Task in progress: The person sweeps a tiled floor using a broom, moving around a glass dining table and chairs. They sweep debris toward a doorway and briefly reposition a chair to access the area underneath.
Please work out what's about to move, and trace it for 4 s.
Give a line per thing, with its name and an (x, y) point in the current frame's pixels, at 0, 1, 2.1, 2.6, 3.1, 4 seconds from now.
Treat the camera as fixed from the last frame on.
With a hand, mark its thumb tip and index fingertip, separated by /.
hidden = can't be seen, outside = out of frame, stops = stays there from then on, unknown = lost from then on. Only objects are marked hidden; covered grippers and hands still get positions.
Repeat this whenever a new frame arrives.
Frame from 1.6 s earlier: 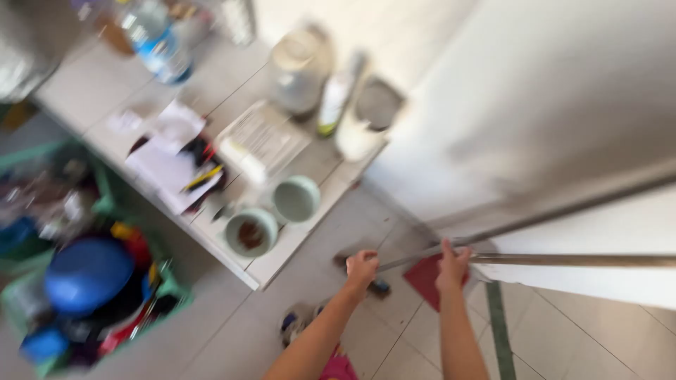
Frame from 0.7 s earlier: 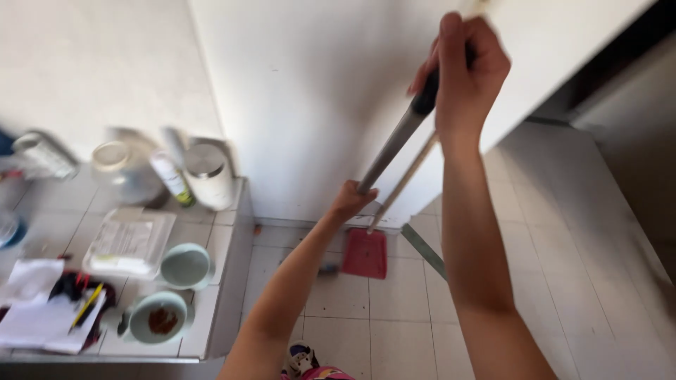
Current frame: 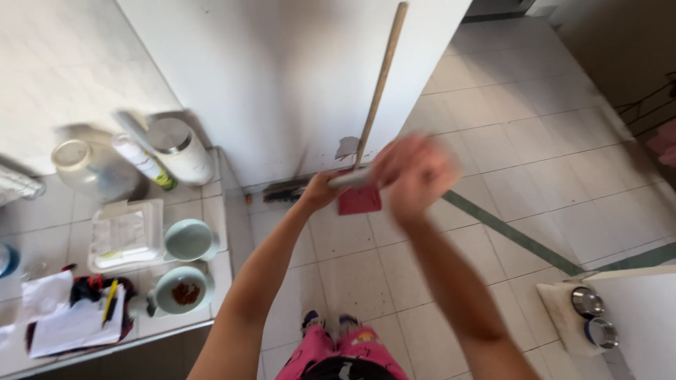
broom with gray metal handle: (330, 185) (496, 338) (584, 232) (537, 243) outside outside
left hand: (349, 186)/(344, 186) (454, 316)/(452, 310) (556, 252)/(549, 256) (499, 251)/(493, 255) (632, 183)/(622, 190) (606, 185)/(593, 194)
right hand: (445, 160)/(404, 181) outside outside (671, 146)/(669, 168) outside outside

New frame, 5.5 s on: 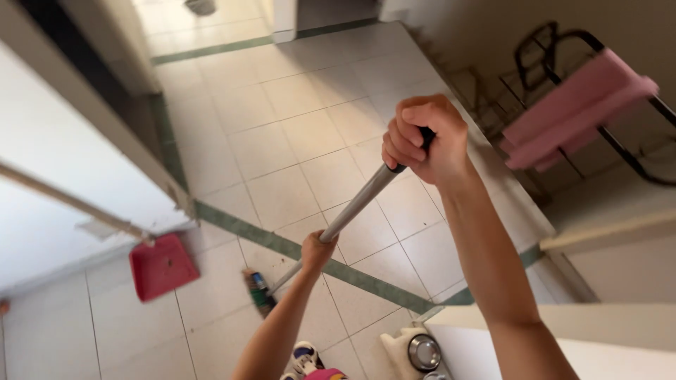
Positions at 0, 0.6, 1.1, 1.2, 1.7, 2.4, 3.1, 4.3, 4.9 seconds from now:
broom with gray metal handle: (319, 247) (357, 208) (339, 292) (342, 326) outside outside outside outside outside
left hand: (340, 235)/(333, 234) (379, 216)/(370, 222) (357, 315)/(350, 306) (352, 345)/(349, 334) outside outside outside outside outside
right hand: (408, 115)/(422, 142) (459, 82)/(469, 125) outside outside unknown

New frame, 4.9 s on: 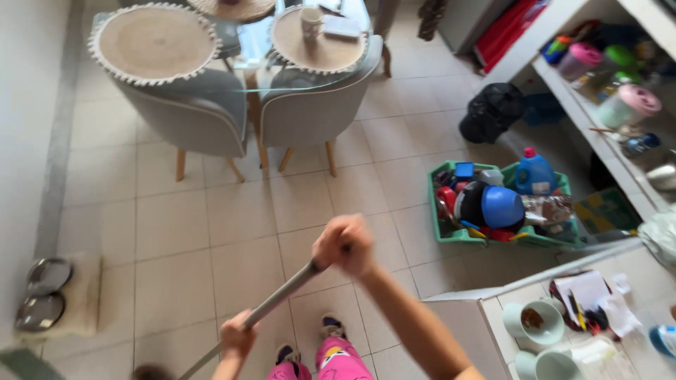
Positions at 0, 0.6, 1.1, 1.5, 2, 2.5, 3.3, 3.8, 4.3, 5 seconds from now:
broom with gray metal handle: (243, 327) (447, 238) (348, 313) (257, 375) (247, 305) (223, 158) (236, 101) (235, 104) (246, 123) (301, 140)
gray upholstered dining chair: (315, 108) (315, 108) (315, 108) (315, 108) (315, 108) (315, 108) (307, 88) (315, 93) (318, 123) (336, 144)
left hand: (256, 316)/(252, 325) (417, 223)/(411, 233) (340, 297)/(339, 304) (266, 357)/(261, 353) (273, 291)/(267, 303) (236, 137)/(236, 145) (254, 87)/(250, 90) (253, 88)/(248, 93) (268, 107)/(261, 111) (320, 133)/(314, 135)
right hand: (339, 237)/(339, 256) outside (504, 219)/(479, 243) (357, 293)/(357, 308) (325, 183)/(321, 187) (272, 127)/(264, 122) (258, 111)/(244, 100) (265, 108)/(252, 94) (310, 157)/(304, 144) (361, 148)/(362, 148)

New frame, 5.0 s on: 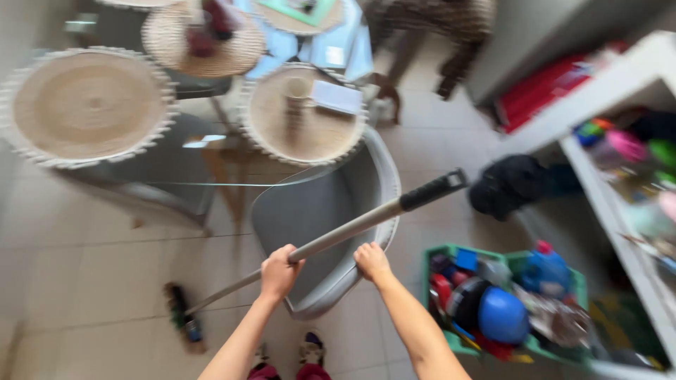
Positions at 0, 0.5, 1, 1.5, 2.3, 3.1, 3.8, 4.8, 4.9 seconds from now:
broom with gray metal handle: (278, 266) (344, 289) (289, 233) (224, 286) (232, 246) (215, 296) outside outside outside
gray upholstered dining chair: (330, 232) (400, 268) (385, 247) stops
left hand: (304, 258)/(297, 259) (361, 289)/(357, 293) (295, 222)/(297, 237) (179, 292)/(182, 312) (120, 319)/(135, 339) outside outside outside outside
right hand: (358, 256)/(359, 257) (442, 313)/(439, 314) (378, 278)/(375, 260) (234, 284)/(229, 275) (258, 238)/(261, 228) (242, 274)/(240, 265) (210, 352)/(216, 342) (211, 329)/(209, 320) (193, 347)/(192, 336)

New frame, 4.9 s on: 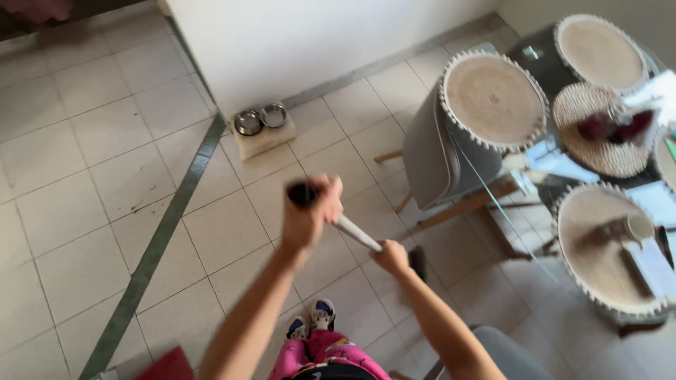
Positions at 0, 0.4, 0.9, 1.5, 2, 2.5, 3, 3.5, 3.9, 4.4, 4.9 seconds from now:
broom with gray metal handle: (376, 247) (322, 201) (314, 161) (316, 101) (366, 81) (375, 85) (355, 70) (326, 99) (340, 172) (330, 230) (386, 157)
gray upholstered dining chair: (446, 158) (446, 158) (446, 158) (446, 158) (446, 158) (424, 154) (403, 157) (394, 168) (385, 214) (385, 290) (400, 286)
left hand: (345, 182)/(332, 218) (341, 58)/(326, 102) (279, 40)/(261, 77) (388, 59)/(376, 53) (394, 77)/(381, 81) (388, 88)/(377, 82) (375, 69)/(361, 71) (349, 99)/(342, 104) (356, 181)/(349, 183) (340, 245)/(332, 242) (387, 201)/(382, 197)
right hand: (372, 254)/(375, 248) (315, 215)/(324, 215) (323, 183)/(330, 186) (300, 108)/(311, 100) (407, 142)/(432, 131) (422, 145)/(430, 146) (392, 181)/(398, 176) (379, 176)/(380, 174) (380, 259)/(378, 249) (371, 352)/(371, 347) (548, 184)/(526, 186)

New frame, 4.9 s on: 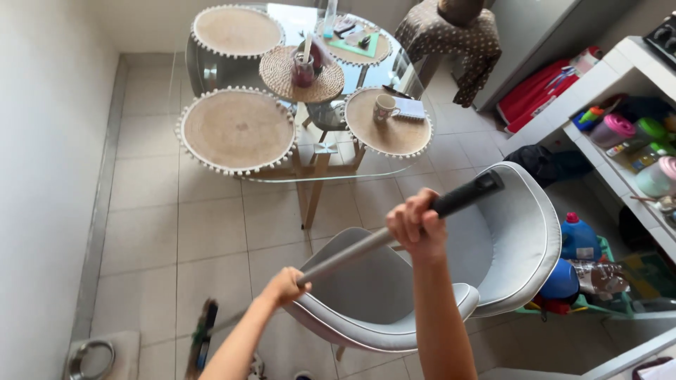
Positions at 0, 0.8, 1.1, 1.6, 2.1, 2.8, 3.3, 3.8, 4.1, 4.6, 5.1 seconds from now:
broom with gray metal handle: (288, 287) (213, 207) (258, 209) (318, 206) (302, 201) (239, 240) (212, 301) (189, 366) (175, 345) (152, 339) outside
left hand: (308, 285)/(301, 289) (239, 210)/(224, 209) (277, 213)/(269, 211) (324, 218)/(320, 213) (315, 213)/(305, 203) (232, 274)/(235, 291) (143, 371)/outside outside outside outside outside
right hand: (432, 211)/(415, 217) (245, 188)/(257, 212) (287, 205)/(291, 224) (333, 224)/(335, 236) (314, 212)/(318, 224) (246, 253)/(240, 246) (228, 301)/(221, 297) (212, 337)/(204, 343) (200, 327)/(188, 331) (183, 319)/(180, 324) outside

